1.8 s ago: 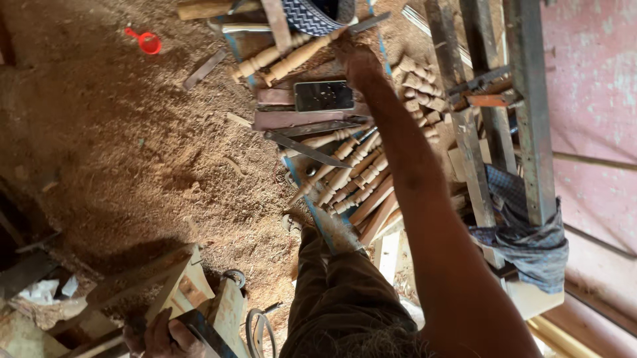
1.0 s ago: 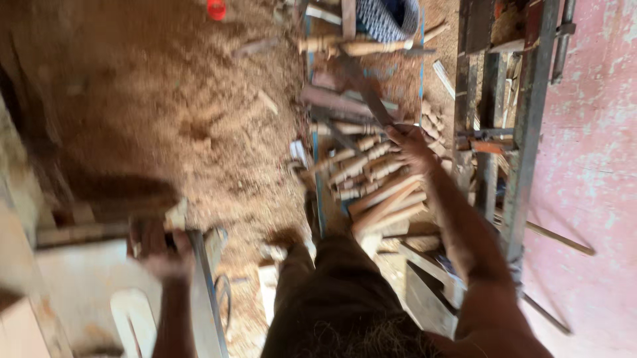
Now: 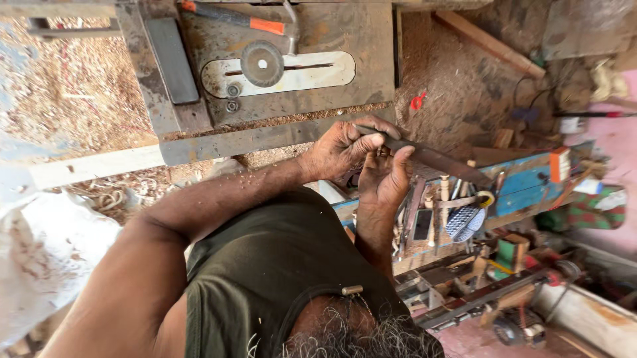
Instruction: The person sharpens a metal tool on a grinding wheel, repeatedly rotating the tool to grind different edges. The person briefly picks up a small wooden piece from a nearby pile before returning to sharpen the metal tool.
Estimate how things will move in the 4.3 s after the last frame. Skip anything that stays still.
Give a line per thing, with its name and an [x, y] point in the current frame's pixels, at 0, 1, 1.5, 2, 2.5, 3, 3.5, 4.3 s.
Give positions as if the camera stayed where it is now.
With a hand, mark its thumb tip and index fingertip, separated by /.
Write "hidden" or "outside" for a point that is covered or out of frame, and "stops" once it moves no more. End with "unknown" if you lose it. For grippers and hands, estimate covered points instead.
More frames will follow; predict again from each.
flat steel chisel blade: [423, 154] [354, 143] [319, 150] [303, 147] [268, 129] [259, 115] [271, 124] [245, 75]
left hand: [381, 139]/[396, 141] [351, 108]/[327, 122] [305, 111]/[287, 131] [290, 109]/[269, 129] [251, 94]/[248, 99] [252, 62]/[248, 75] [256, 73]/[253, 92] [230, 6]/[231, 37]
right hand: [412, 153]/[403, 136] [375, 154]/[366, 160] [324, 178]/[326, 163] [310, 173]/[312, 172] [298, 157]/[295, 121] [282, 141]/[271, 110] [300, 146]/[294, 119] [278, 110]/[272, 79]

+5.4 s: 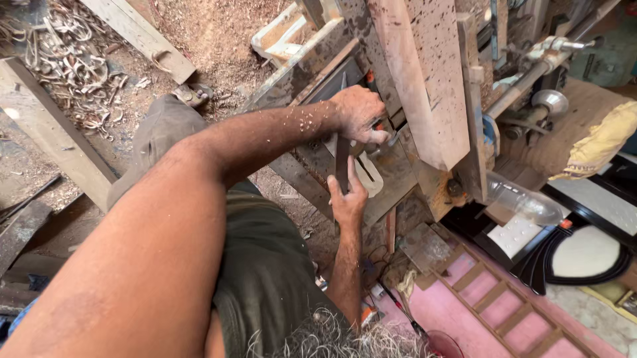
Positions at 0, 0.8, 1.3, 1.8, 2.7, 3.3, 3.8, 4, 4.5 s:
flat steel chisel blade: [342, 147] [325, 179] [337, 170] [349, 152] [359, 145] [360, 143] [352, 147] [348, 144] [324, 164]
left hand: [383, 140]/[362, 123] [370, 155]/[355, 146] [381, 149]/[369, 134] [398, 135]/[380, 118] [407, 120]/[390, 101] [412, 113]/[389, 104] [401, 118]/[376, 106] [393, 123]/[377, 108] [380, 130]/[357, 122]
right hand: [332, 179]/[348, 156] [328, 202]/[328, 198] [331, 194]/[330, 197] [338, 186]/[335, 192] [349, 171]/[370, 154] [347, 174]/[366, 158] [345, 172]/[365, 156] [344, 170]/[353, 150] [315, 172]/[327, 157]

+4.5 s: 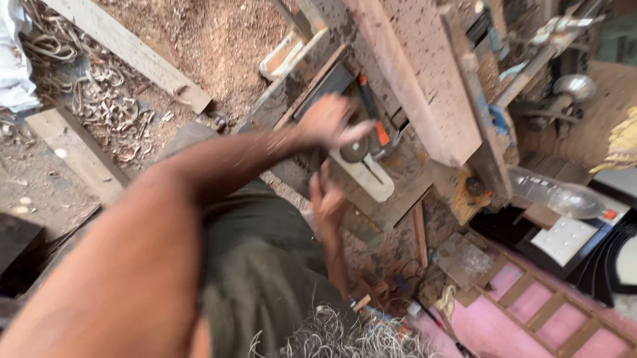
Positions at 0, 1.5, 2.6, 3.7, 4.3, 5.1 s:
flat steel chisel blade: [322, 165] [347, 131] [342, 173] [349, 148] [352, 152] [400, 209]
left hand: [373, 124]/[351, 121] [397, 96]/[380, 93] [376, 143]/[364, 139] [390, 135]/[368, 120] [392, 134]/[361, 130] [366, 232]/[412, 190]
right hand: [316, 175]/[327, 159] [337, 156]/[346, 146] [336, 192]/[348, 165] [342, 163]/[345, 147] [344, 173]/[341, 180] [447, 209]/[434, 193]

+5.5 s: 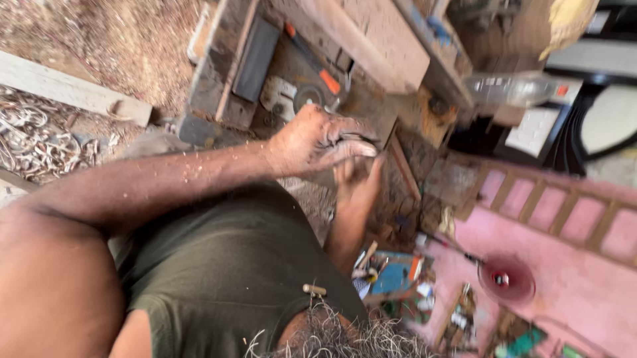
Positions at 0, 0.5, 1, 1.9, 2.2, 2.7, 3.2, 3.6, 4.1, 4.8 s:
flat steel chisel blade: [356, 159] [346, 164] [338, 155] [307, 138] [305, 134] [311, 117] [313, 88] [307, 94] [312, 86] [296, 145]
left hand: [363, 161]/[369, 139] [352, 133]/[354, 121] [341, 121]/[349, 86] [330, 120]/[312, 113] [334, 109]/[310, 106] [337, 87]/[320, 84] [343, 56]/[316, 66] [337, 70]/[320, 59] [341, 57]/[323, 59] [318, 121]/[301, 110]
right hand: [388, 159]/[373, 150] [327, 182]/[355, 163] [321, 182]/[348, 165] [307, 149]/[310, 139] [308, 143]/[311, 136] [310, 132]/[320, 134] [315, 111]/[321, 92] [306, 123]/[314, 103] [313, 117]/[320, 95] [296, 148]/[297, 145]

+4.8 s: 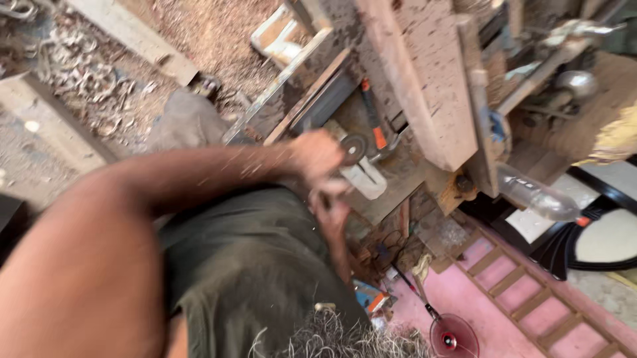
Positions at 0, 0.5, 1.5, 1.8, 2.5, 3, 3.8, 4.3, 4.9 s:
flat steel chisel blade: [321, 184] [346, 170] [353, 142] [342, 156] [325, 180] [325, 185] [359, 152] [325, 188] [317, 186]
paintbrush with red-tipped handle: hidden hidden hidden hidden hidden hidden hidden outside [341, 59]
left hand: [351, 175]/[340, 154] [377, 158]/[360, 136] [398, 132]/[386, 118] [373, 153]/[359, 134] [375, 161]/[357, 143] [372, 161]/[361, 139] [409, 94]/[416, 78] outside [341, 52]/[358, 38]
right hand: [320, 186]/[322, 180] [331, 180]/[340, 168] [340, 166]/[358, 150] [329, 172]/[339, 164] [325, 182]/[325, 188] [327, 186]/[341, 175] [347, 175]/[359, 163] [314, 205]/[315, 202] [300, 209]/[311, 199]

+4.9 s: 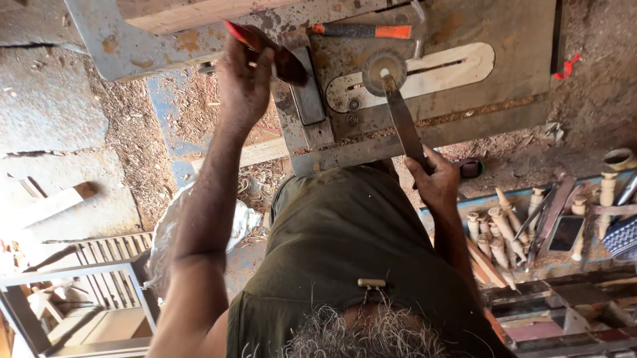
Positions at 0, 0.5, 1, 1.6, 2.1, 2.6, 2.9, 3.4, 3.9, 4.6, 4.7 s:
flat steel chisel blade: [405, 126] [403, 134] [392, 131] [392, 131] [392, 128] [406, 123] [403, 123] [398, 124] [377, 110] [369, 117] [368, 120]
paintbrush with red-tipped handle: [269, 52] [287, 118] [257, 27] outside outside outside [257, 45] outside hidden hidden hidden
left hand: [264, 50]/[256, 29] [285, 120]/[289, 115] [237, 8]/[232, 8] outside outside outside [259, 47]/[255, 44] outside outside [304, 88]/[322, 94] [308, 92]/[321, 93]
right hand: [407, 160]/[417, 140] [403, 163]/[411, 145] [395, 162]/[405, 146] [395, 158]/[410, 129] [396, 159]/[411, 132] [408, 156]/[422, 132] [407, 157]/[420, 133] [401, 159]/[415, 127] [387, 145]/[392, 115] [396, 144]/[406, 110] [395, 147]/[404, 112]

